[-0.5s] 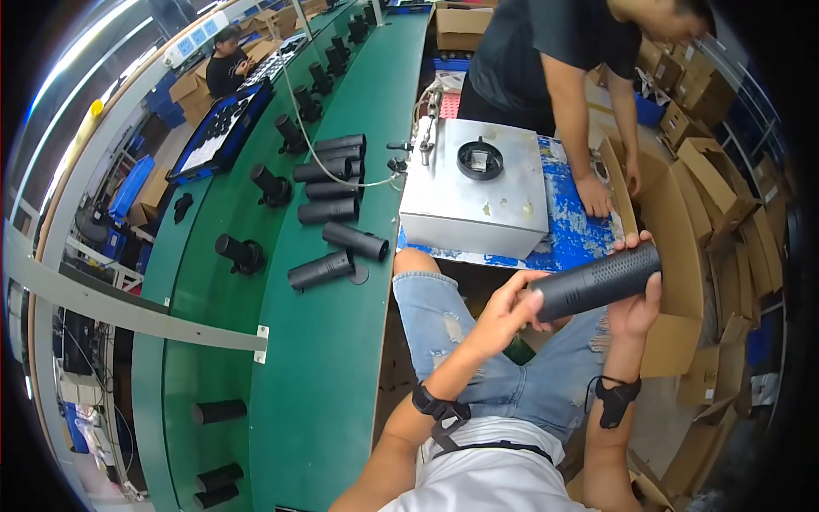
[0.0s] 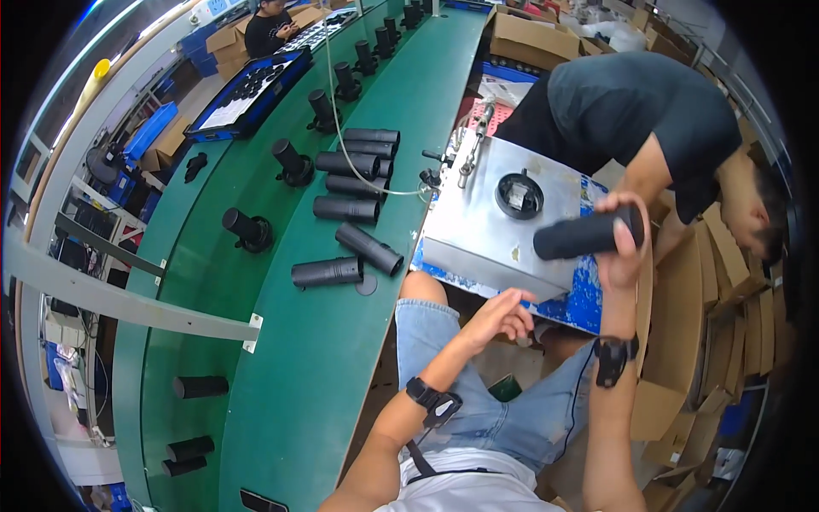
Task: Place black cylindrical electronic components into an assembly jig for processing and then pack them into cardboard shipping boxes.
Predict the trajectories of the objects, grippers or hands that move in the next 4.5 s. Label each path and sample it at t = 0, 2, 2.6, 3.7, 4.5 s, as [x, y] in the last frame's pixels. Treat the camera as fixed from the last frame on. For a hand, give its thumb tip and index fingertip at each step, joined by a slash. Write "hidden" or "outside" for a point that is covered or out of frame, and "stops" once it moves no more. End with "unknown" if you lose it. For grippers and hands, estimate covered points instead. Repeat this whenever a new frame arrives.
black perforated cylinder: [586, 236] [409, 121] [253, 237] stops
black plastic ring base: [520, 196] hidden [285, 248] [264, 246] [264, 246]
left hand: [516, 293]/[535, 309] [406, 104]/[409, 104] [280, 234]/[267, 234] [408, 281]/[401, 259] [461, 303]/[462, 291]
right hand: [620, 229]/[619, 198] [636, 127]/[630, 123] [505, 324]/[502, 306] outside [496, 369]/[482, 366]

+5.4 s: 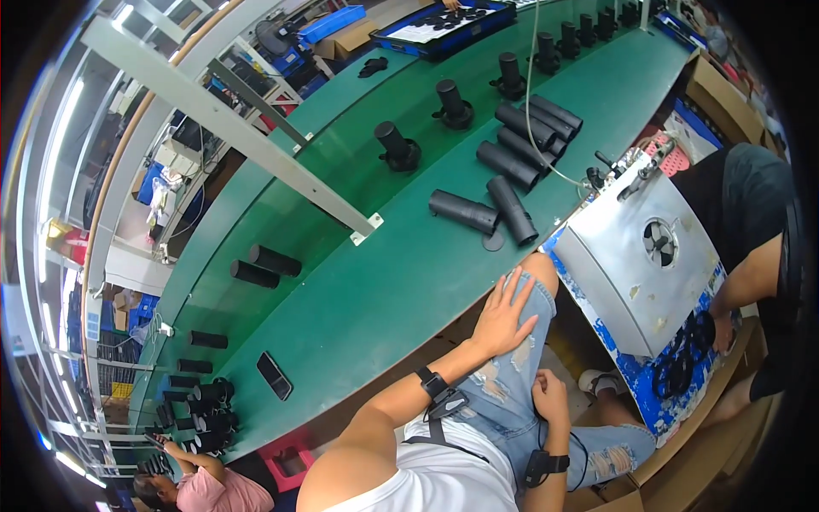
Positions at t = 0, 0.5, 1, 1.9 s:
left hand: [532, 318]/[530, 278] [539, 335]/[547, 289] [539, 336]/[551, 294] [535, 327]/[546, 298]

